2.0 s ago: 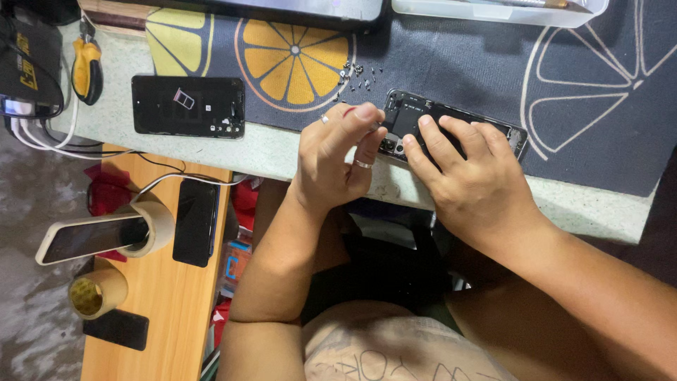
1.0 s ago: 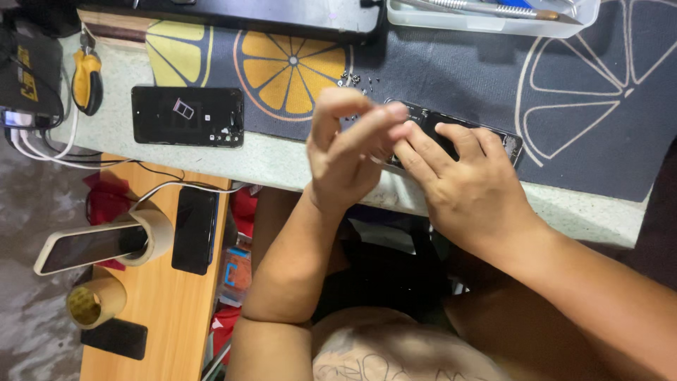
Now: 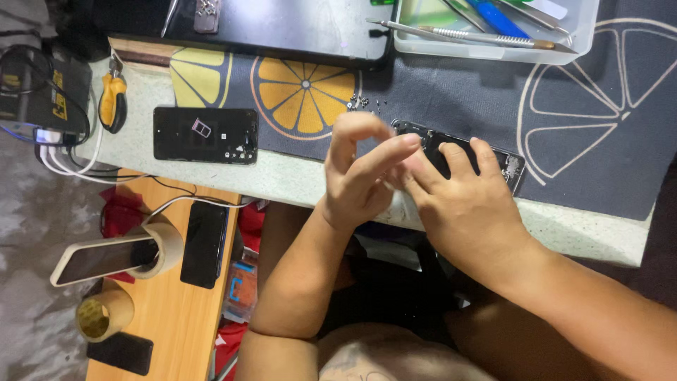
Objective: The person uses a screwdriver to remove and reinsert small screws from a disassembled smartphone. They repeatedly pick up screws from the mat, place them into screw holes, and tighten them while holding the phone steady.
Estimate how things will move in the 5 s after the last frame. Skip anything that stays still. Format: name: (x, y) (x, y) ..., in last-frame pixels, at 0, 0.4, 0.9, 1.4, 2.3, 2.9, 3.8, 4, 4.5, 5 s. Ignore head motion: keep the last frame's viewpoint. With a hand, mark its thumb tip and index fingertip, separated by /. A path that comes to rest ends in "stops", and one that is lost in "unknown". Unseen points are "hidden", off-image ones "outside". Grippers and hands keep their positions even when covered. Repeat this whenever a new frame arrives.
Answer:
red-capped precision screwdriver: (395, 157) (397, 158) (392, 162) (394, 163) (399, 161) (280, 76) (288, 74) (293, 74) stops
left hand: (404, 158)/(405, 139) (406, 155)/(408, 138) (405, 156)/(402, 144) (398, 157)/(409, 142) (393, 160)/(413, 141) (300, 78)/(234, 53) (304, 71)/(251, 41) (309, 71)/(255, 42) (315, 71)/(263, 41) (316, 70)/(266, 42)
right hand: (423, 196)/(408, 166) (421, 196)/(413, 166) (423, 194)/(407, 160) (423, 194)/(407, 158) (424, 195)/(414, 168) (415, 187)/(398, 153) (407, 96)/(400, 94) (405, 96)/(398, 96) (395, 102)/(384, 98) (402, 106)/(385, 107)

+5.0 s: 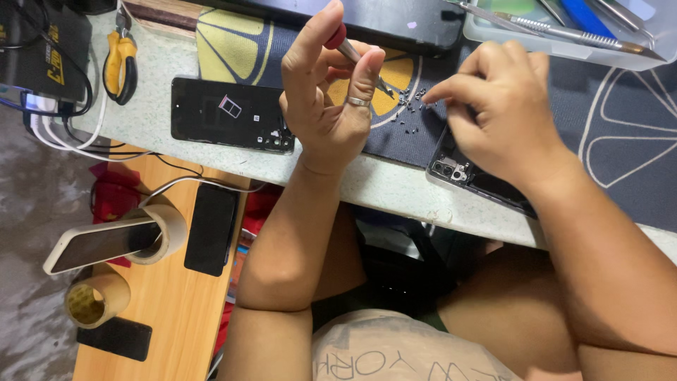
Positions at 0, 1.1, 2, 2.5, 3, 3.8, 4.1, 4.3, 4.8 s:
red-capped precision screwdriver: (359, 64) (358, 63) (361, 64) (362, 65) (374, 68) stops
left hand: (379, 59)/(333, 18) (379, 59)/(331, 18) (382, 59)/(339, 18) (381, 58)/(340, 20) (395, 64)/(359, 23) stops
right hand: (451, 107)/(434, 107) (429, 104)/(430, 100) (451, 88)/(444, 88) (456, 98)/(448, 101) (464, 93)/(446, 89) (439, 102)/(437, 95) (446, 96)/(440, 95) (441, 97)/(437, 99) (434, 97)/(433, 90)

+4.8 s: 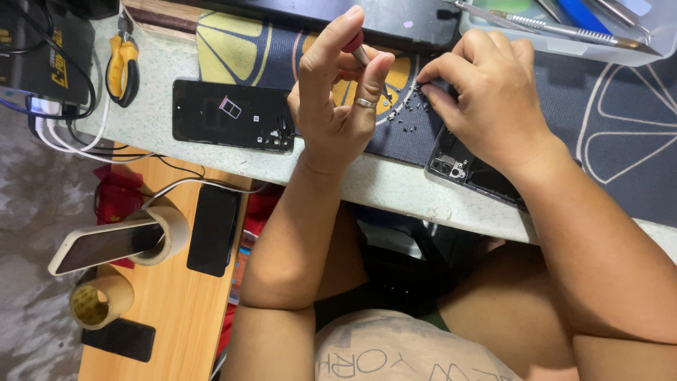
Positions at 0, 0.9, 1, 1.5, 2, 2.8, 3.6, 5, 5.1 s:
red-capped precision screwdriver: (367, 65) (368, 65) (368, 65) (367, 67) (366, 69) (357, 66) (357, 67) (380, 114) (398, 125)
left hand: (388, 61)/(352, 23) (389, 60)/(353, 24) (389, 62)/(353, 25) (388, 61)/(355, 24) (387, 62)/(351, 26) (377, 61)/(348, 25) (377, 60)/(348, 26) (376, 109)/(321, 73) (390, 121)/(342, 89)
right hand: (431, 95)/(430, 89) (435, 87)/(437, 81) (431, 90)/(432, 82) (431, 97)/(435, 88) (438, 88)/(440, 83) (429, 108)/(436, 100) (417, 109)/(430, 103) (482, 139)/(507, 83) (479, 140)/(504, 86)

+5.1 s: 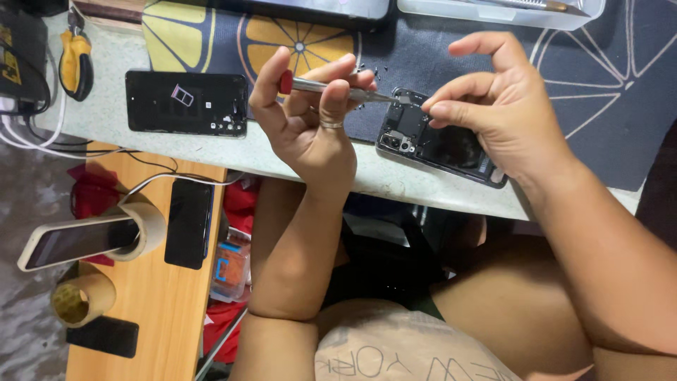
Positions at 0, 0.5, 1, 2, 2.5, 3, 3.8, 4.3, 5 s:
red-capped precision screwdriver: (344, 92) (373, 107) (377, 105) (381, 98) (369, 103) (374, 112) (402, 121) (412, 125) (439, 124)
opened smartphone with exposed internals: (445, 138) (445, 138) (445, 138) (445, 138) (445, 138) (456, 136) (464, 139) stops
left hand: (335, 88)/(285, 60) (371, 115)/(327, 85) (375, 109)/(331, 81) (396, 109)/(332, 77) (386, 114)/(323, 78) (390, 122)/(337, 80) (413, 128)/(397, 99) (422, 129)/(413, 101) (450, 130)/(459, 100)
right hand: (436, 105)/(456, 48) (442, 105)/(460, 54) (442, 105)/(462, 59) (446, 96)/(461, 63) (460, 97)/(471, 76) (442, 173)/(443, 145) (439, 175)/(441, 145) unknown

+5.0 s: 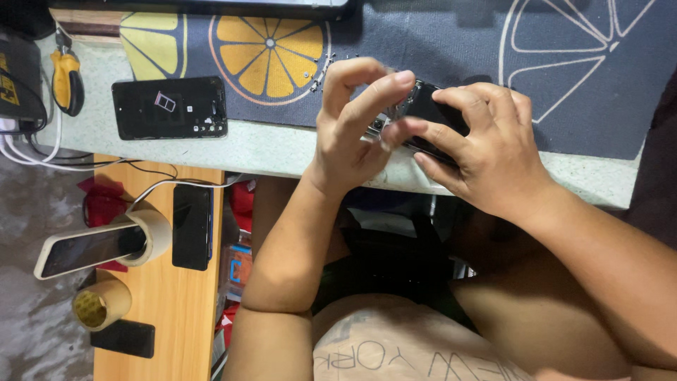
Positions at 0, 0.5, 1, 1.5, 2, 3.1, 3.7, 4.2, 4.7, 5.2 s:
red-capped precision screwdriver: (391, 101) (410, 110) (408, 99) (403, 102) (414, 109) (426, 118) (415, 105) (407, 109) (267, 80) (284, 90)
opened smartphone with exposed internals: (438, 121) (437, 120) (437, 120) (437, 118) (440, 120) (442, 121) (438, 120) (434, 120) (433, 122) (424, 118)
left hand: (408, 107)/(401, 73) (397, 115)/(415, 90) (399, 102)/(412, 73) (399, 102)/(408, 71) (395, 117)/(422, 83) (402, 127)/(438, 92) (393, 110)/(422, 79) (399, 106)/(413, 81) (253, 65)/(199, 40) (285, 83)/(241, 52)
right hand: (419, 158)/(416, 128) (418, 159)/(413, 125) (419, 159)/(415, 129) (419, 155)/(415, 125) (416, 157)/(414, 122) (421, 159)/(423, 123) (418, 156)/(415, 124) (416, 157)/(413, 125) (419, 159)/(393, 124) (414, 157)/(391, 123)

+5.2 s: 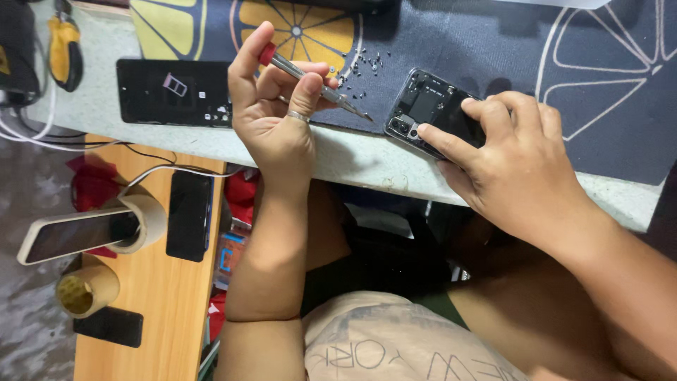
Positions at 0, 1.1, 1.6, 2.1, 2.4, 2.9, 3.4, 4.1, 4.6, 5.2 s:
red-capped precision screwdriver: (314, 85) (333, 97) (331, 94) (330, 97) (329, 96) (325, 96) (323, 93) (327, 103) (323, 98) (323, 94)
left hand: (316, 78)/(270, 37) (337, 94)/(297, 57) (335, 92)/(293, 59) (335, 96)/(290, 64) (333, 94)/(289, 63) (329, 91)/(284, 59) (325, 89)/(282, 57) (327, 98)/(286, 64) (322, 88)/(279, 54) (322, 87)/(282, 54)
right hand: (441, 167)/(424, 130) (441, 168)/(438, 131) (441, 167)/(453, 119) (434, 171)/(453, 119) (431, 171)/(451, 122) (429, 176)/(419, 137) (429, 167)/(412, 133) (418, 164)/(413, 143) (419, 166)/(429, 135) (430, 156)/(429, 133)

